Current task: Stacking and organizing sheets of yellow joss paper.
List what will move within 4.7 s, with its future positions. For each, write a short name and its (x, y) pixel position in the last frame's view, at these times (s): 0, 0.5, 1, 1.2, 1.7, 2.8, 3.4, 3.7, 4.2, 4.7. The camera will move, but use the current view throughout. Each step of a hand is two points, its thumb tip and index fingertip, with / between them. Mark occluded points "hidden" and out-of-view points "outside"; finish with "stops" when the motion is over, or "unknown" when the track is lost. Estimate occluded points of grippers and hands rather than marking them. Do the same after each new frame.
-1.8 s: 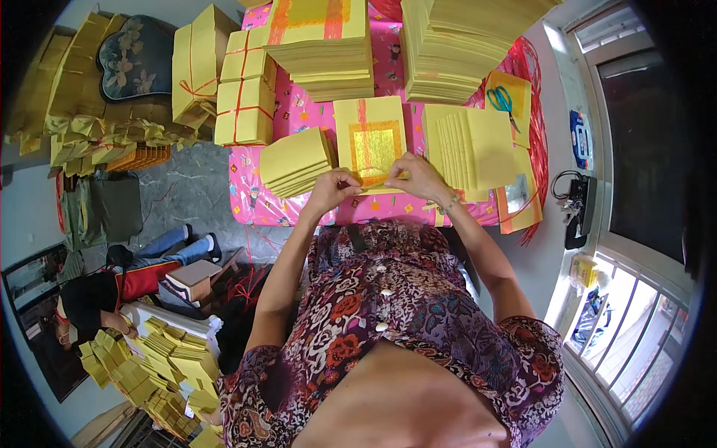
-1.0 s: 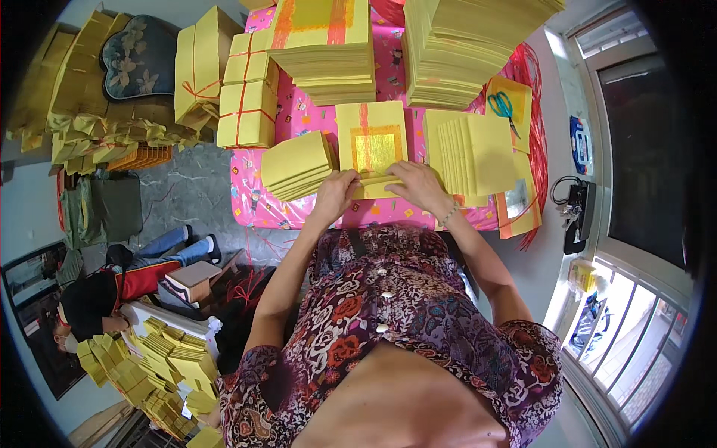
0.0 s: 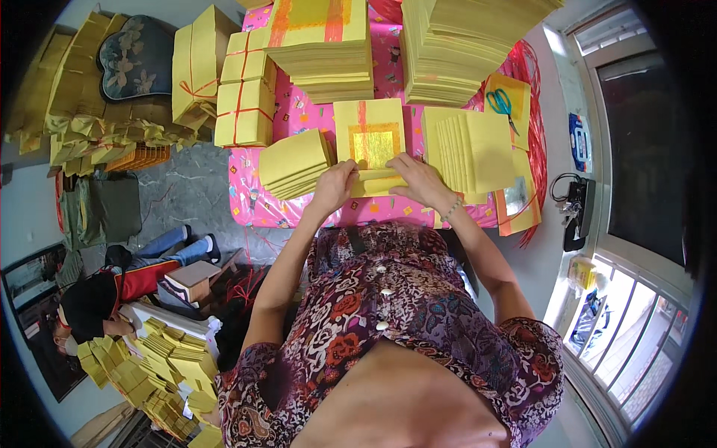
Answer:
yellow joss paper sheets with gold foil: (370, 140) (370, 139) (370, 138) (371, 138) (369, 135) (368, 124) stops
left hand: (354, 175)/(353, 170) (372, 188)/(365, 172) (360, 198)/(365, 168) (358, 193)/(365, 167) (362, 177)/(361, 165) (369, 181)/(369, 155) (386, 166)/(380, 132) stops
right hand: (393, 191)/(392, 168) (392, 180)/(397, 172) (390, 170)/(397, 165) (390, 169)/(397, 162) (387, 172)/(385, 158) (383, 114)/(384, 106) stops

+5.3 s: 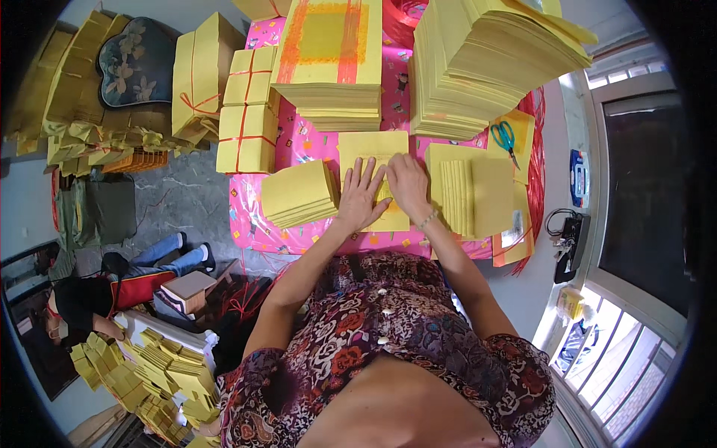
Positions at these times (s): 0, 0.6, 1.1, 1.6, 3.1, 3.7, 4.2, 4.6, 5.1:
yellow joss paper sheets with gold foil: (373, 153) (374, 154) (376, 157) (379, 148) (336, 196) (302, 166) (303, 177) (307, 185) (310, 185)
left hand: (389, 201)/(381, 165) (384, 205)/(380, 164) (355, 177)/(355, 150) (372, 161)/(349, 135) (327, 193)/(325, 181) (274, 159)/(263, 147) (278, 171)/(262, 156) (283, 181)/(259, 171) (300, 190)/(300, 198)
right hand: (388, 170)/(394, 167) (385, 177)/(392, 169) (384, 172)/(386, 160) (414, 165)/(415, 159) (385, 135)/(386, 134) (336, 164)/(341, 165) (329, 182)/(343, 181) (333, 190)/(347, 182) (334, 194)/(349, 184)

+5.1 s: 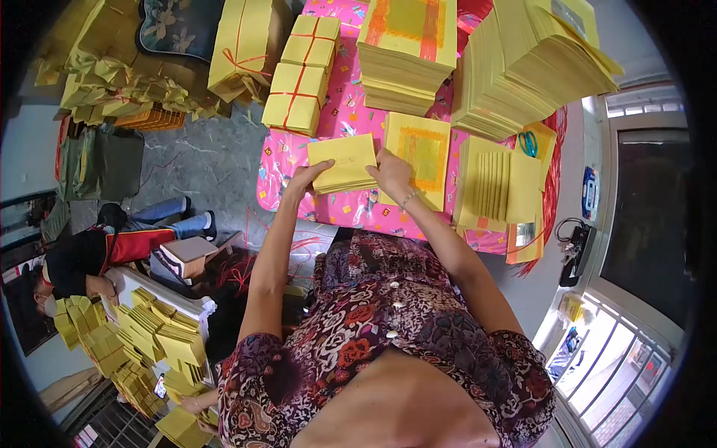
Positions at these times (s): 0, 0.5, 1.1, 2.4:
stack of folded yellow joss paper: (343, 167) (343, 166) (344, 159) (446, 157)
left hand: (331, 162)/(326, 171) (329, 161)/(327, 166) (337, 160)/(329, 149) (406, 186)/(391, 123)
right hand: (366, 170)/(381, 163) (367, 168)/(379, 162) (371, 165)/(387, 151) (419, 181)/(432, 145)

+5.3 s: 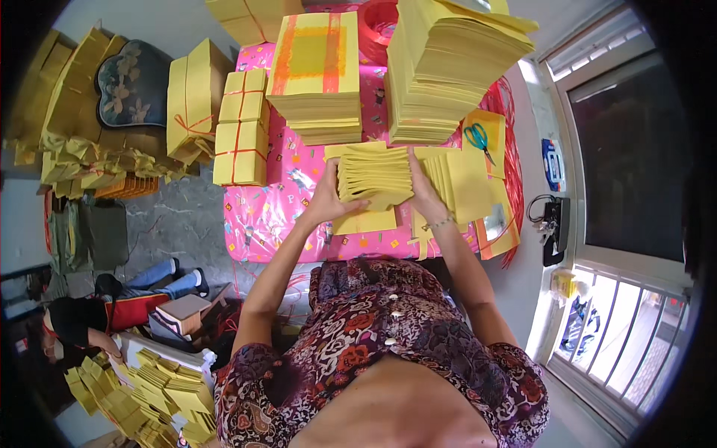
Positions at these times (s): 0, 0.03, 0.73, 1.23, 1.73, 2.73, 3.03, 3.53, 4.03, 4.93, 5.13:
stack of folded yellow joss paper: (374, 177) (377, 178) (399, 208) (443, 205) (466, 165) (447, 176) (442, 176) stops
left hand: (367, 201)/(347, 160) (368, 202)/(349, 160) (363, 222)/(384, 184) (366, 139)/(358, 116) (474, 165)/(423, 128) (446, 167)/(412, 158) (444, 167)/(412, 158) (442, 173)/(412, 159) (438, 167)/(411, 157) stops
right hand: (413, 147)/(386, 153) (416, 146)/(390, 154) (405, 234)/(411, 187) (482, 207)/(464, 190) (498, 184)/(478, 170) (463, 172)/(450, 170) (453, 180)/(449, 173) (462, 174)/(451, 171) (458, 174)/(447, 173) (453, 219)/(458, 192) (452, 219)/(457, 192)

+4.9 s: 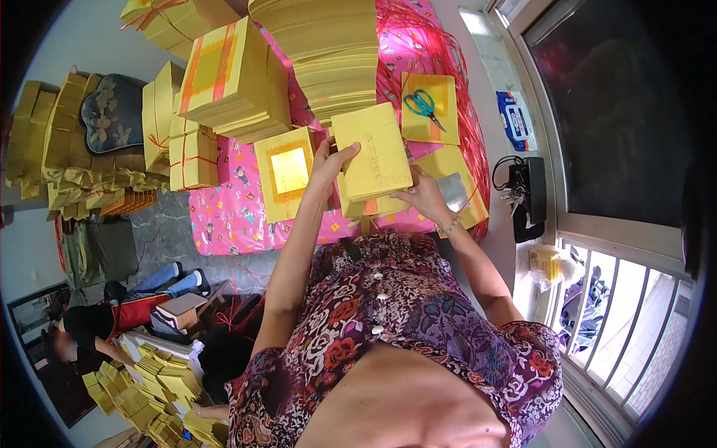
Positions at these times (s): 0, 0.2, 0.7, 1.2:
right hand: (393, 195)/(398, 164) (394, 195)/(397, 164) (409, 184)/(399, 149) (407, 155)/(395, 144)

